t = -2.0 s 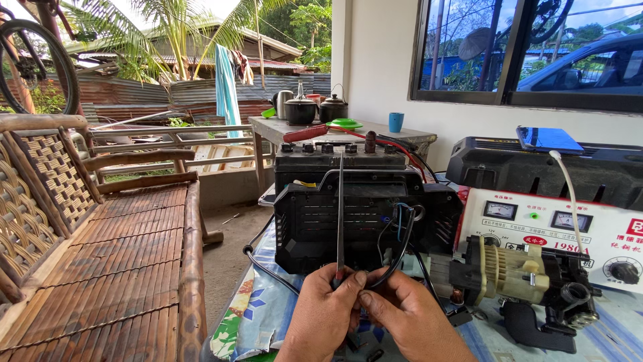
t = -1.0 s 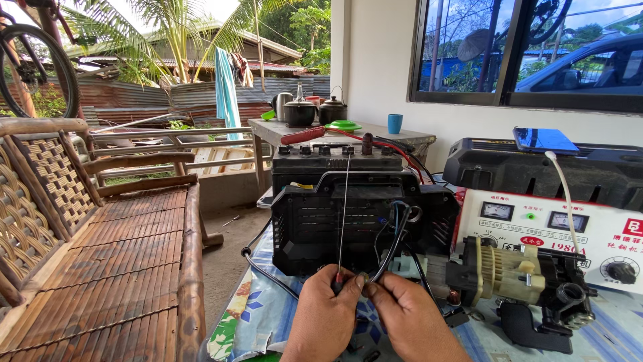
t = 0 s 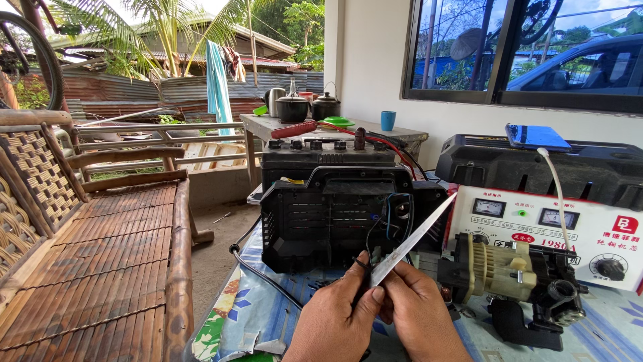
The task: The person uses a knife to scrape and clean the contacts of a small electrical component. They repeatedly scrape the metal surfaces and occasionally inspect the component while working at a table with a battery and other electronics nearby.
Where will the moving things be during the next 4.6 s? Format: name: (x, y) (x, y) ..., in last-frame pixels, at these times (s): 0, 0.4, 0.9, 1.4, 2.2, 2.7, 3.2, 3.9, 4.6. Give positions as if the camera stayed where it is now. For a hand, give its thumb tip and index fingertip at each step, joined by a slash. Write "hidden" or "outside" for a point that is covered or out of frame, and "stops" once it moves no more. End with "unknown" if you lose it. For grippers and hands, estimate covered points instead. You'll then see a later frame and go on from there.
long knife with red and black handle: (400, 251) (402, 253) (405, 255) (406, 255) (404, 250) (396, 248) (399, 251) (392, 247) (334, 238)
black cable with small wire connectors: (376, 263) (376, 264) (378, 264) (381, 263) (381, 265) (380, 266) (385, 264) (380, 260) (369, 279)
left hand: (377, 290)/(360, 256) (378, 290)/(364, 264) (373, 291)/(372, 255) (376, 292)/(372, 263) (368, 289)/(373, 271) (368, 282)/(372, 261) (368, 285)/(373, 265) (363, 284)/(369, 265) (357, 288)/(356, 291)
right hand: (385, 266)/(369, 278) (386, 266)/(370, 279) (394, 266)/(383, 279) (396, 265)/(382, 277) (394, 266)/(383, 267) (387, 274)/(379, 274) (391, 272)/(376, 274) (388, 272)/(376, 279) (375, 281)/(365, 295)

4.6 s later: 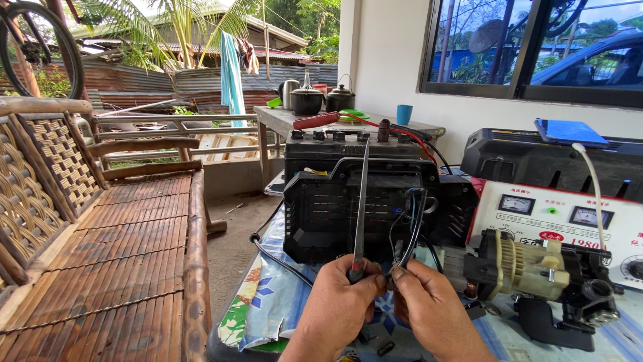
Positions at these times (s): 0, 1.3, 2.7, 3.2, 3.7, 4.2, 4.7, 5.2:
long knife with red and black handle: (360, 228) (389, 231) (328, 220) (314, 219) (314, 220) (317, 219) (351, 225) (358, 225)
black cable with small wire connectors: (394, 271) (396, 271) (400, 274) (383, 281) (384, 283) (388, 276) (395, 267) (401, 267)
left hand: (383, 279)/(382, 283) (380, 286)/(376, 283) (355, 248)/(364, 263) (344, 242)/(354, 258) (347, 246)/(355, 261) (347, 247)/(357, 262) (383, 264)/(377, 273) (384, 276)/(381, 270)
right hand: (399, 273)/(389, 287) (391, 277)/(383, 288) (399, 274)/(395, 267) (392, 293)/(387, 285) (381, 317)/(381, 316) (384, 278)/(394, 303) (407, 257)/(391, 270) (416, 259)/(401, 272)

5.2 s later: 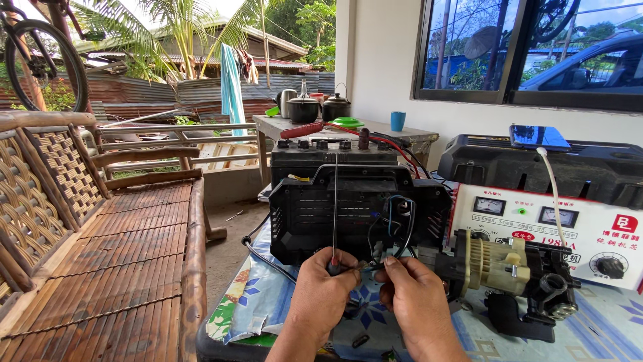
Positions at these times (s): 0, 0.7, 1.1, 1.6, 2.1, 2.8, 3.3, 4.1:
long knife with red and black handle: (336, 226) (350, 225) (338, 222) (336, 226) (339, 225) (336, 224) (337, 228) (315, 225)
black cable with small wire connectors: (376, 264) (376, 264) (371, 272) (369, 267) (368, 268) (370, 265) (368, 267) (364, 279)
left hand: (359, 273)/(356, 267) (361, 279)/(359, 272) (361, 272)/(358, 266) (361, 273)/(356, 267) (365, 269)/(359, 265) (358, 270)/(358, 268) (359, 267)/(361, 271) (344, 258)/(348, 262)
right hand: (390, 257)/(378, 270) (392, 266)/(392, 277) (368, 279)/(364, 265) (377, 272)/(375, 275) (371, 273)/(370, 278) (375, 273)/(371, 280) (370, 278)/(367, 280) (359, 311)/(355, 300)

